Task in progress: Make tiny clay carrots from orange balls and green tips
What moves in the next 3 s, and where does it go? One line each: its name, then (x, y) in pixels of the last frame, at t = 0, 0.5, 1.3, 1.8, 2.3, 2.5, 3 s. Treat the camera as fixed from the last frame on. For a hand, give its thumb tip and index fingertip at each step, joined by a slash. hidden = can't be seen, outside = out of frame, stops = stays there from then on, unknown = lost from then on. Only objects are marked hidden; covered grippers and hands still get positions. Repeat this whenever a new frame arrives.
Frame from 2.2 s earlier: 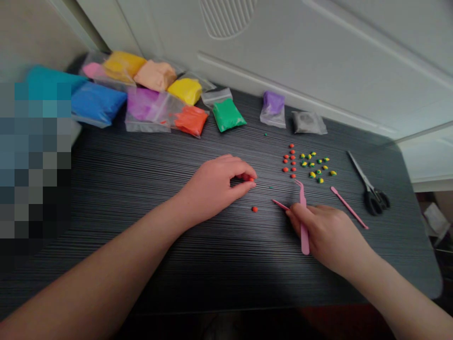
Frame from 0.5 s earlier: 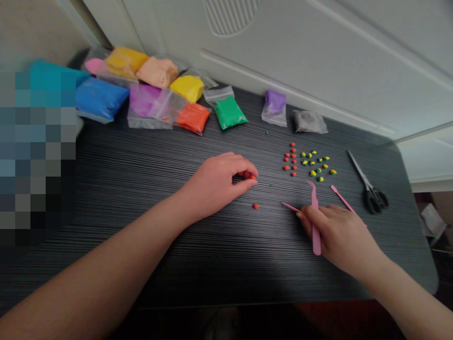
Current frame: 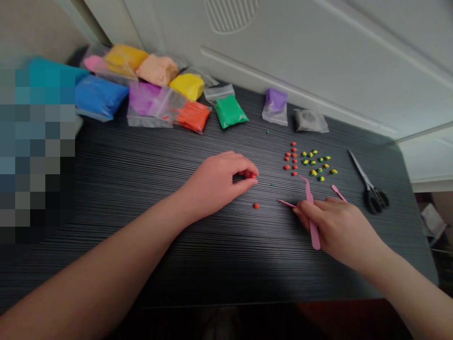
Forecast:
pink curved tweezers: (312, 214) (319, 216) (385, 222) (342, 195) (342, 203) (341, 202) (339, 199)
pink plastic clay knife: (292, 206) (297, 205) (309, 205) stops
right hand: (302, 218)/(305, 219) (304, 219)/(306, 217) (349, 206)/(340, 194) (320, 199)/(309, 200) (304, 205)/(299, 204) stops

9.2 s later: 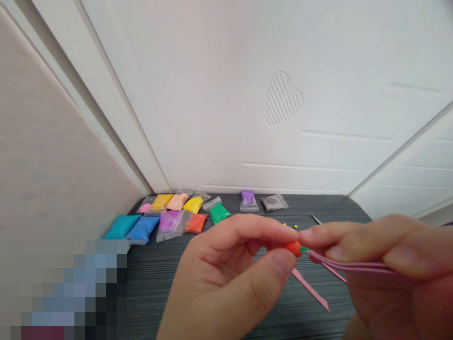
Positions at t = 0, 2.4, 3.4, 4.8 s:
small orange clay carrot body: (294, 248) (300, 253) (300, 253) (257, 200)
tiny green clay tip: (303, 249) (309, 254) (309, 254) (260, 196)
left hand: (297, 253)/(297, 241) (304, 257)/(308, 247) (304, 255)/(308, 242) (254, 205)/(256, 194)

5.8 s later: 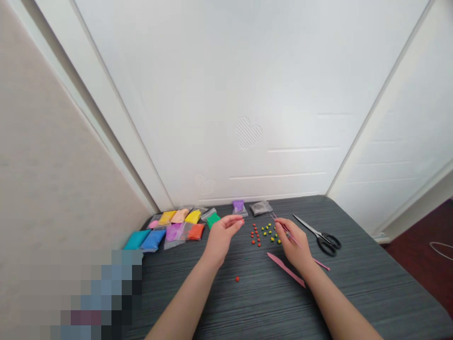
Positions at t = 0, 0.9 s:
small orange clay carrot body: (242, 219) (250, 226)
left hand: (242, 222)/(243, 217) (249, 227)/(251, 227)

